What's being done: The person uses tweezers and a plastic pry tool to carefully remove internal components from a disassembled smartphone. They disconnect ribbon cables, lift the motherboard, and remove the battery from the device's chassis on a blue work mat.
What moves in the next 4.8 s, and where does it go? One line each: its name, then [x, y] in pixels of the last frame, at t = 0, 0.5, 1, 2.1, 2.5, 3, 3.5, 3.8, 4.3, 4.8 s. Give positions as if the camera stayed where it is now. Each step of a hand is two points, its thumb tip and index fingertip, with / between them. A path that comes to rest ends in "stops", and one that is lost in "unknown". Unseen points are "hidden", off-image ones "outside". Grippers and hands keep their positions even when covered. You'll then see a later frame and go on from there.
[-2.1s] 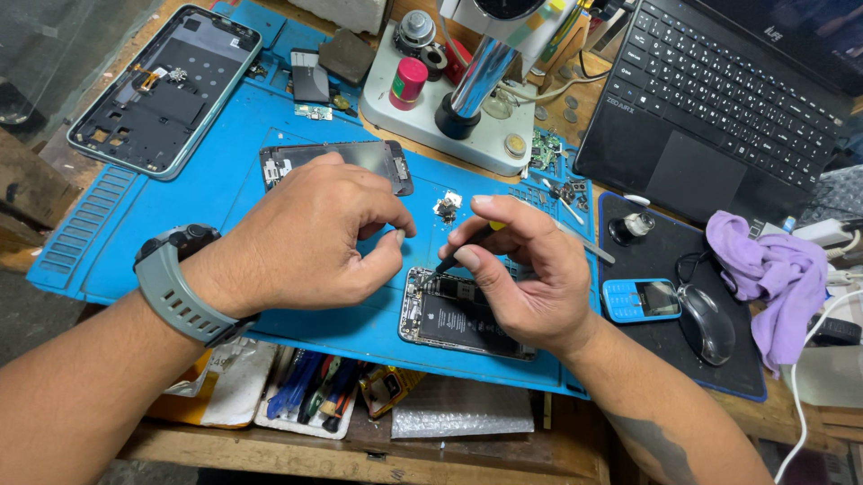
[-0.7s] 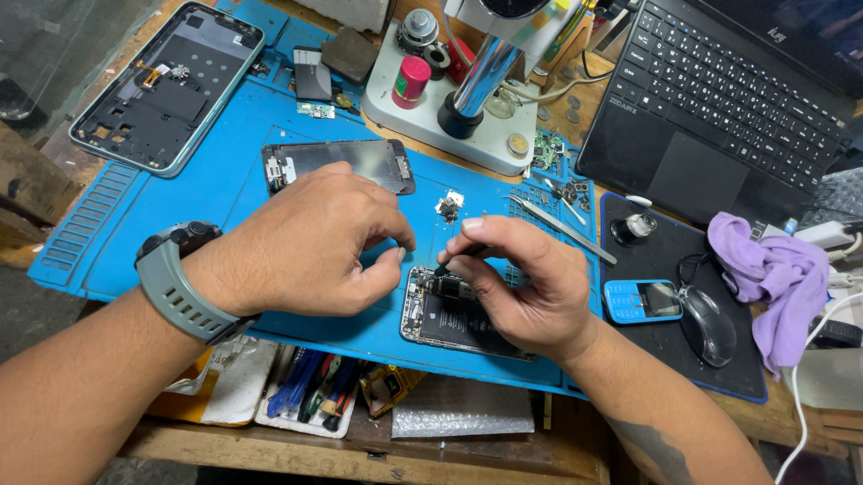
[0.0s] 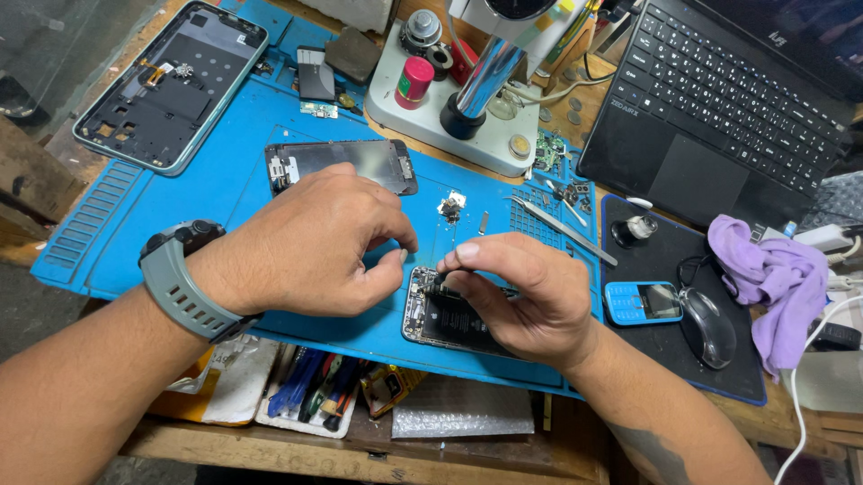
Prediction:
black screwdriver with yellow cap: [453, 272] [455, 276] hidden hidden hidden hidden hidden [487, 239] [507, 221] [568, 207]
metal tweezers: [565, 230] [565, 230] [565, 230] [565, 230] [565, 230] [565, 230] [565, 230] [565, 230] [565, 230] [554, 214]
left hand: [392, 263]/[404, 256] [391, 264]/[403, 257] [392, 265]/[404, 258] [391, 269]/[405, 259] [389, 271]/[402, 258] [389, 271]/[399, 259] [397, 286]/[402, 261] [414, 346]/[431, 243] [437, 277]/[432, 261] [424, 357]/[443, 233]
right hand: [449, 280]/[462, 251] [447, 284]/[454, 250] [439, 291]/[441, 267] [439, 286]/[433, 264] [441, 287]/[433, 263] [450, 284]/[441, 267] [450, 279]/[442, 255] [485, 252]/[502, 186] [511, 224]/[537, 166] [548, 223]/[543, 183]

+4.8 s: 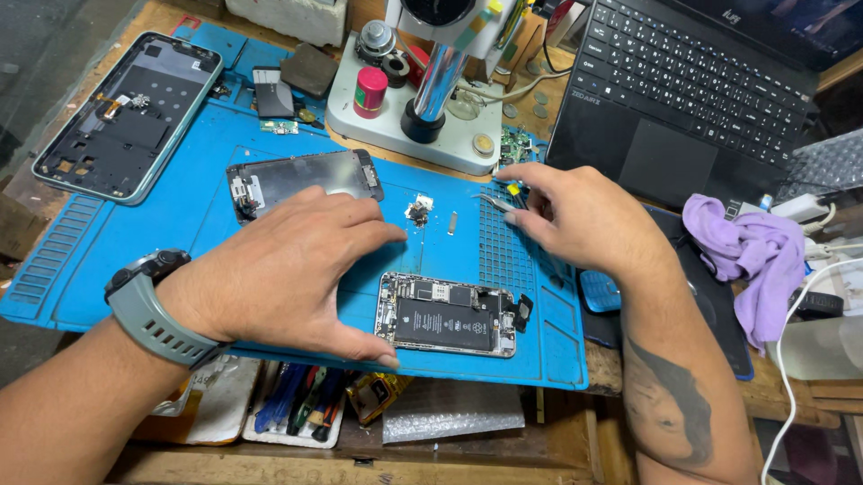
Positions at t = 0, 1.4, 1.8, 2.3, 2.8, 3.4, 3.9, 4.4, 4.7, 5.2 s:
black screwdriver with yellow cap: [523, 202] [493, 218] stops
metal tweezers: [512, 210] [533, 231] [549, 215] [479, 285] [476, 282] [481, 262] [470, 316] [481, 293] stops
left hand: [388, 362]/[400, 239] [391, 365]/[370, 252] [384, 345]/[369, 262] stops
right hand: [509, 219]/[501, 181] [514, 254]/[486, 227] [521, 216]/[503, 221] [459, 293]/[446, 289] [456, 292]/[444, 289] [466, 264]/[449, 272] [436, 333]/[432, 309] [453, 301]/[447, 293] stops

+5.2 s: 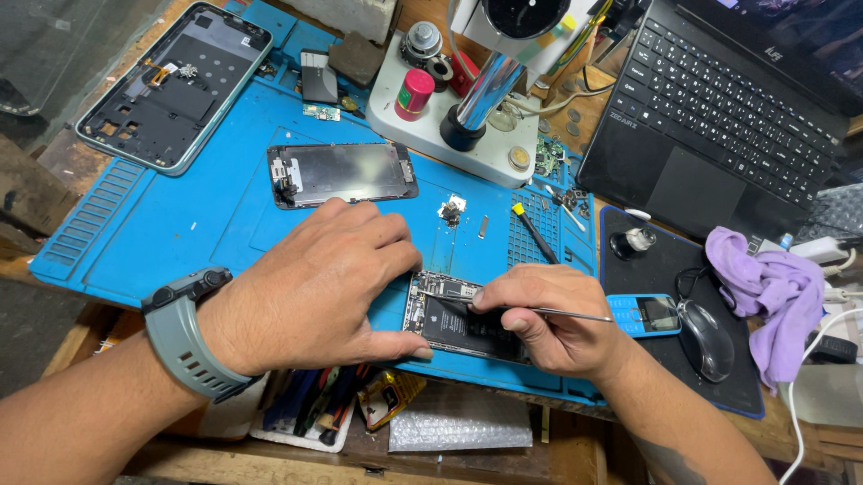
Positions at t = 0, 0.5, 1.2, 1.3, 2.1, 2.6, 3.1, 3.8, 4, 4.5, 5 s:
metal tweezers: [526, 310] [526, 311] [557, 252] [552, 248] [566, 231] [597, 219] [605, 202] [597, 188] [547, 217] [498, 269] [493, 279]
left hand: [419, 354]/[405, 269] [417, 353]/[406, 270] [422, 356]/[409, 270] [423, 357]/[409, 270] [421, 357]/[412, 266] [455, 365]/[472, 258] [459, 327]/[476, 223] [477, 320]/[491, 203] [433, 352]/[420, 231] [421, 360]/[423, 272] [419, 360]/[430, 274]
right hand: [498, 318]/[485, 303] [499, 322]/[486, 303] [540, 250]/[522, 242] [537, 247]/[520, 237] [563, 229]/[536, 233] [595, 219]/[566, 207] [597, 220]/[583, 187] [593, 204]/[610, 166] [547, 226]/[544, 202] [495, 279]/[500, 263] [491, 286]/[500, 268]

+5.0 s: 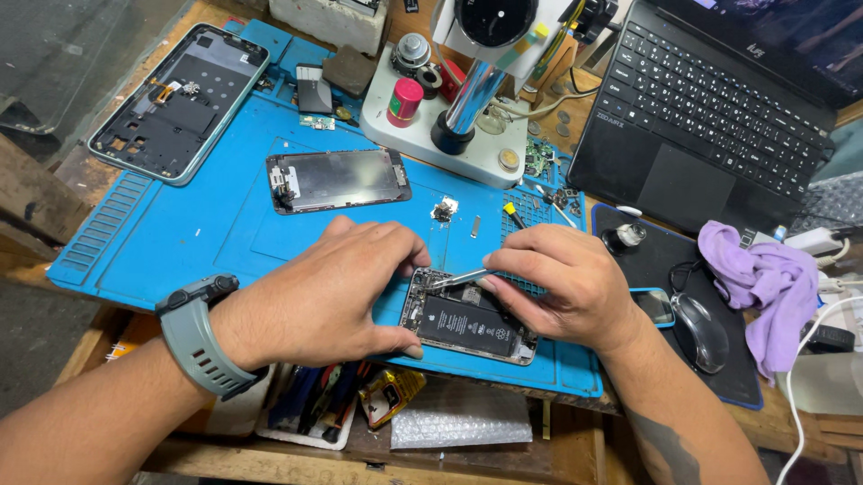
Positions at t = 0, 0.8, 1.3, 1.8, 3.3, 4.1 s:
metal tweezers: [485, 273] [477, 277] [497, 263] [540, 212] [595, 242] [575, 269]
open smartphone chassis with battery: [468, 317] [465, 316] [467, 316] [467, 315] [457, 314] [445, 316]
right hand: [484, 281]/[492, 262] [478, 291]/[484, 275] [497, 268]/[504, 254] [546, 229]/[541, 207] [570, 244]/[560, 249] [565, 276]/[547, 278]

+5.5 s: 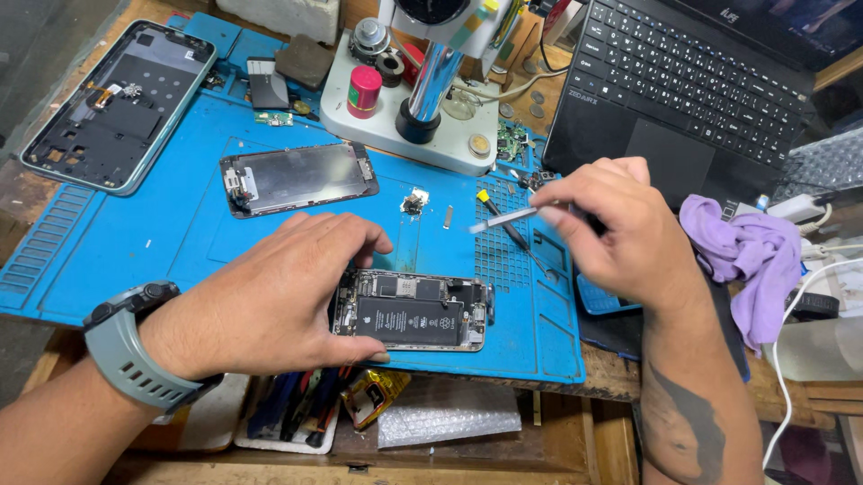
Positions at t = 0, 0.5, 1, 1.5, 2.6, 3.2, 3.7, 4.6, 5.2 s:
metal tweezers: [533, 210] [521, 254] [519, 259] [514, 262] [505, 267] [500, 262] [502, 260] [502, 258] [496, 244]
L-shaped phone motherboard: [406, 287] [406, 287] [406, 287] [404, 284] [392, 288] stops
left hand: [378, 353]/[382, 252] [371, 352]/[376, 256] [373, 351]/[367, 263] [374, 354]/[366, 270] [373, 364]/[341, 258] [369, 366]/[341, 263] [373, 366]/[343, 275] [370, 360]/[370, 277] [368, 361]/[375, 275]
right hand: [552, 221]/[545, 208] [512, 276]/[527, 253] [508, 282]/[526, 259] [511, 275]/[517, 260] [507, 278]/[508, 264] [504, 274]/[505, 262] [504, 271]/[500, 260] [505, 270]/[500, 260] [480, 298]/[486, 245]

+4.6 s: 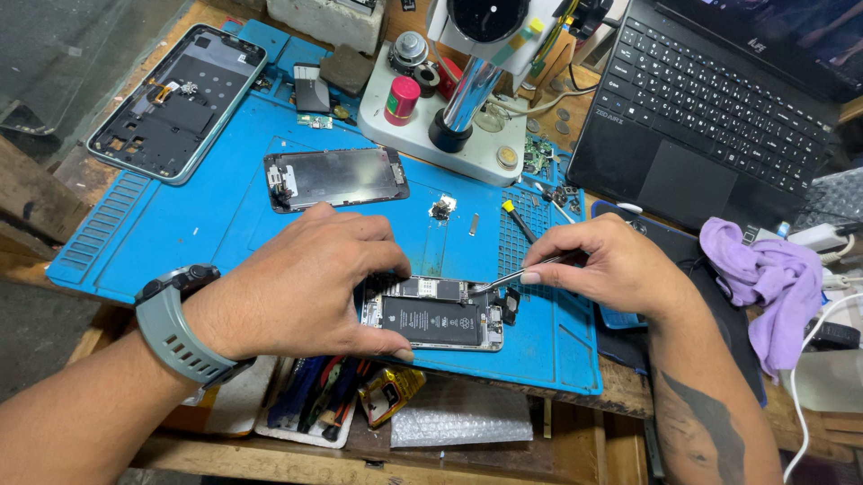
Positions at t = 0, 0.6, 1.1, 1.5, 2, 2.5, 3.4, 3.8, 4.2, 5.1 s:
metal tweezers: [531, 268] [529, 254] [480, 312] [489, 313] [509, 282] [528, 289] [552, 262] [553, 256] [545, 266] [543, 265]
L-shaped phone motherboard: [427, 288] [430, 291] [431, 290] [437, 275] [455, 230] [450, 248] [451, 254] [450, 255] stops
left hand: [403, 360]/[405, 279] [401, 361]/[410, 277] [400, 358]/[406, 275] [377, 218]/[391, 224] [379, 240]/[413, 202] [404, 252]/[407, 218] [408, 272]/[409, 188] [407, 272]/[409, 194] [402, 272]/[402, 195] [404, 268]/[404, 186]
right hand: [533, 280]/[529, 270] [510, 306]/[518, 254] [460, 319]/[469, 288] [465, 308]/[474, 275] [486, 266]/[503, 234] [496, 258]/[498, 259] [503, 250]/[504, 273] [503, 249]/[495, 265] [487, 274]/[485, 253] [485, 272]/[483, 234]

